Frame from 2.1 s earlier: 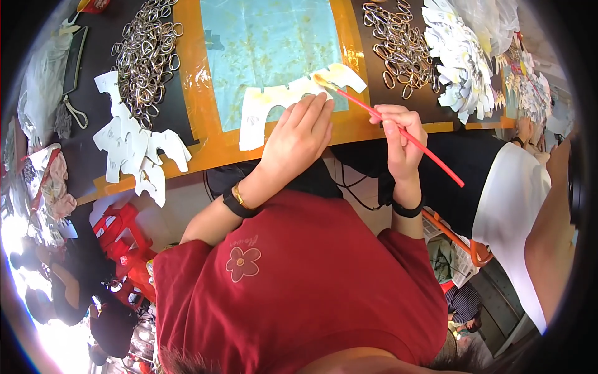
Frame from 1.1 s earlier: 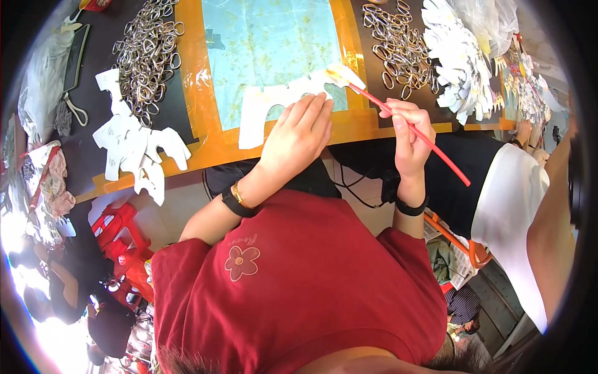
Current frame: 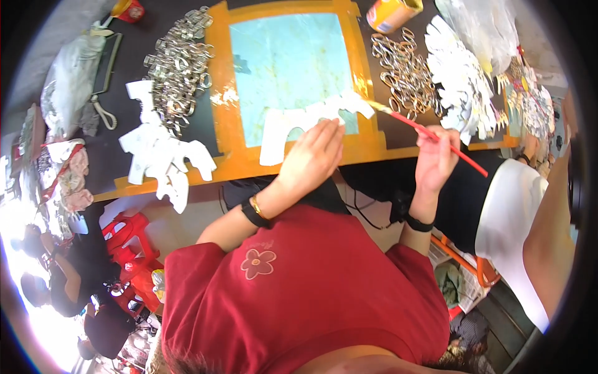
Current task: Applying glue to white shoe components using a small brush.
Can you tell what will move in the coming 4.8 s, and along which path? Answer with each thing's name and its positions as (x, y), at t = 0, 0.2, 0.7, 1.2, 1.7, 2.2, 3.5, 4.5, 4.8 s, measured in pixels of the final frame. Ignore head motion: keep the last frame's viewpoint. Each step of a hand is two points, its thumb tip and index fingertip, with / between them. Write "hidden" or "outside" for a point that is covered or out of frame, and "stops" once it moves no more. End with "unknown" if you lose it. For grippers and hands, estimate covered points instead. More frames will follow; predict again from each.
red-handled glue brush: (428, 134) (427, 129) (394, 131) (373, 103) (375, 100) (362, 19) (397, 133) (385, 141) (386, 140)
white scalloped shoe component: (314, 113) (320, 116) (313, 113) (310, 130) (312, 133) (284, 31) stops
left hand: (337, 147)/(341, 129) (313, 150)/(311, 138) (273, 138)/(256, 131) (265, 150)/(269, 147) (257, 141)/(260, 137) (244, 40)/(232, 35) (346, 19)/(344, 16) (265, 21)/(264, 22) (266, 22)/(267, 21)
right hand: (441, 137)/(436, 135) (428, 140)/(425, 129) (371, 147)/(369, 140) (361, 121)/(363, 116) (355, 118)/(372, 120) (341, 38)/(354, 31) (360, 151)/(374, 160) (356, 146)/(364, 156) (356, 146)/(363, 156)

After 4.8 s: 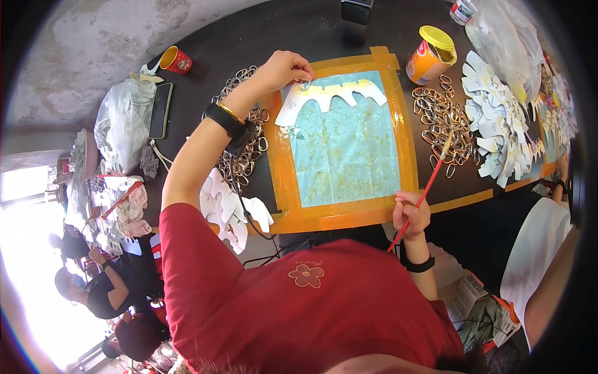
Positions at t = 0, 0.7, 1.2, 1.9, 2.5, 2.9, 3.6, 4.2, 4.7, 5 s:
red-handled glue brush: (425, 194) (424, 191) (357, 66) (322, 73) (318, 75) (308, 72) (473, 130) (490, 111) (335, 54) (327, 56)
white scalloped shoe component: (328, 92) (328, 92) (328, 92) (328, 108) (329, 109) (317, 107) (324, 102) stops
silver metal D-ring: hidden hidden hidden hidden hidden hidden hidden (421, 110) (320, 97) (323, 91)
left hand: (310, 77)/(311, 76) (300, 83)/(303, 72) (298, 153)/(293, 130) (312, 137)/(305, 105) (313, 134)/(305, 104) (307, 131)/(300, 101) (401, 111)/(404, 103) (414, 113)/(416, 108) (310, 107)/(314, 100) (323, 133)/(326, 113)
right hand: (398, 201)/(404, 210) (396, 200)/(403, 208) (338, 76)/(348, 70) (312, 89)/(318, 77) (309, 89)/(314, 80) (304, 93)/(312, 83) (439, 128)/(454, 132) (450, 129)/(452, 117) (326, 85)/(327, 80) (325, 80)/(329, 79)

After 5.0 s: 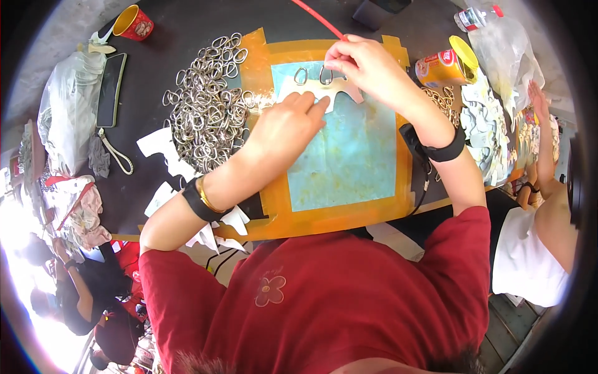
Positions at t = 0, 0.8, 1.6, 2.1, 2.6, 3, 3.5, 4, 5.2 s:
red-handled glue brush: (338, 35) (325, 38) (450, 160) (433, 155) (398, 138) (399, 130) (401, 131) (409, 128) (462, 140)
white scalloped shoe component: (324, 91) (329, 90) (331, 85) (332, 87) (332, 86) (332, 86) (333, 87) (333, 87) (336, 100)
left hand: (319, 124)/(327, 102) (323, 129)/(324, 101) (321, 138)/(318, 107) (325, 141)/(320, 104) (324, 143)/(319, 102) (323, 144)/(318, 102) (323, 144)/(319, 101) (321, 144)/(317, 101) (247, 87)/(243, 80)
right hand: (331, 62)/(333, 61) (322, 67)/(327, 63) (431, 176)/(430, 100) (440, 151)/(428, 120) (393, 123)/(380, 128) (393, 116)/(381, 121) (380, 128)/(379, 125) (388, 119)/(385, 118) (462, 135)/(445, 120)

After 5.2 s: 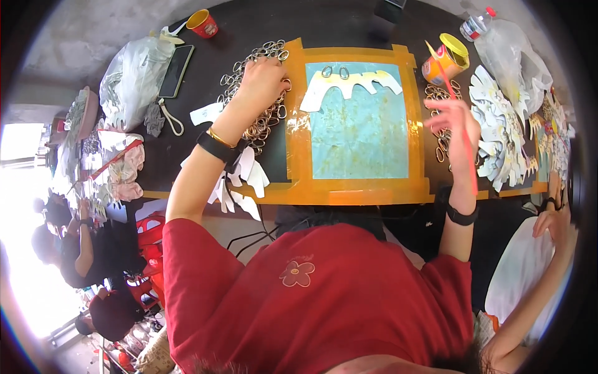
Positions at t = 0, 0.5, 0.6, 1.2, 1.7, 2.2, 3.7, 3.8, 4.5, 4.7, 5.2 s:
red-handled glue brush: (458, 112) (415, 87) (402, 75) (453, 95) (521, 97) (501, 70) (506, 109) (507, 110) (549, 141) (505, 127) (428, 81)
silver metal D-ring: (286, 84) (330, 75) (352, 74) hidden hidden hidden hidden hidden hidden hidden hidden
left hand: (285, 82)/(282, 77) (323, 71)/(314, 78) (349, 70)/(342, 75) (345, 109)/(354, 92) (334, 108)/(353, 89) stops
right hand: (456, 106)/(440, 98) (398, 82)/(393, 71) (387, 71)/(383, 61) (453, 99)/(454, 94) (525, 86)/(512, 85) (490, 57)/(484, 64) (517, 107)/(507, 102) (517, 110)/(506, 105) (557, 154)/(555, 138) (507, 123)/(499, 112) (422, 71)/(412, 76)

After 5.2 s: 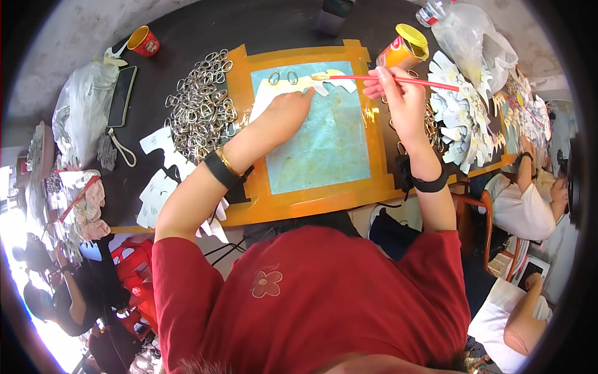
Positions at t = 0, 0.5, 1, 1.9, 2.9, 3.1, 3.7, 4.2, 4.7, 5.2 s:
red-handled glue brush: (387, 79) (387, 79) (385, 79) (399, 82) (388, 70) (370, 58) (314, 50) stops
left hand: (299, 110)/(310, 90) (297, 110)/(309, 92) (298, 110)/(310, 91) (299, 109)/(309, 92) (314, 71)/(315, 68) (314, 72)/(313, 69) (288, 83)/(301, 74) (294, 87)/(304, 80) stops
right hand: (379, 69)/(369, 74) (380, 71)/(371, 75) (374, 72)/(367, 77) (387, 74)/(382, 76) (350, 81)/(362, 77) (330, 65)/(357, 66) (308, 51)/(321, 58) (308, 58)/(321, 61) (310, 64)/(322, 66) (308, 55)/(315, 67)

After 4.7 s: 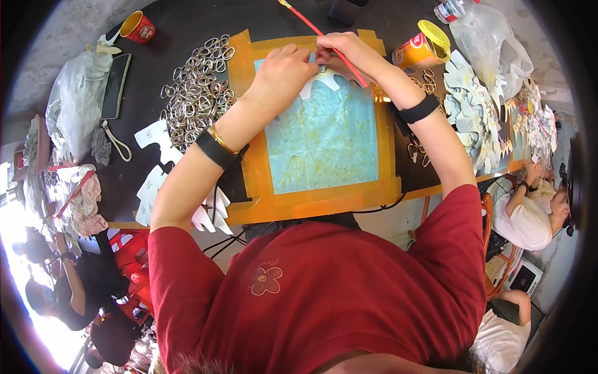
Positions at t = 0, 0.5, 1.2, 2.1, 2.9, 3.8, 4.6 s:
red-handled glue brush: (326, 40) (326, 38) (346, 45) (398, 59) (336, 39) (333, 42) (348, 40)
white scalloped shoe component: (310, 79) (310, 78) (302, 77) (302, 77) (318, 74) (321, 75) (323, 72)
silver metal D-ring: hidden hidden (231, 100) (332, 53) (339, 58) (336, 61) (336, 55)
left hand: (303, 76)/(312, 70) (303, 73)/(309, 68) (229, 108)/(226, 94) (330, 49)/(332, 52) (315, 72)/(323, 66) (320, 71)/(332, 66) (321, 63)/(328, 61)
right hand: (321, 54)/(333, 56) (319, 44)/(326, 57) (325, 68)/(344, 63) (346, 71)/(384, 70) (336, 47)/(341, 50) (332, 53)/(340, 53) (340, 57)/(348, 54)

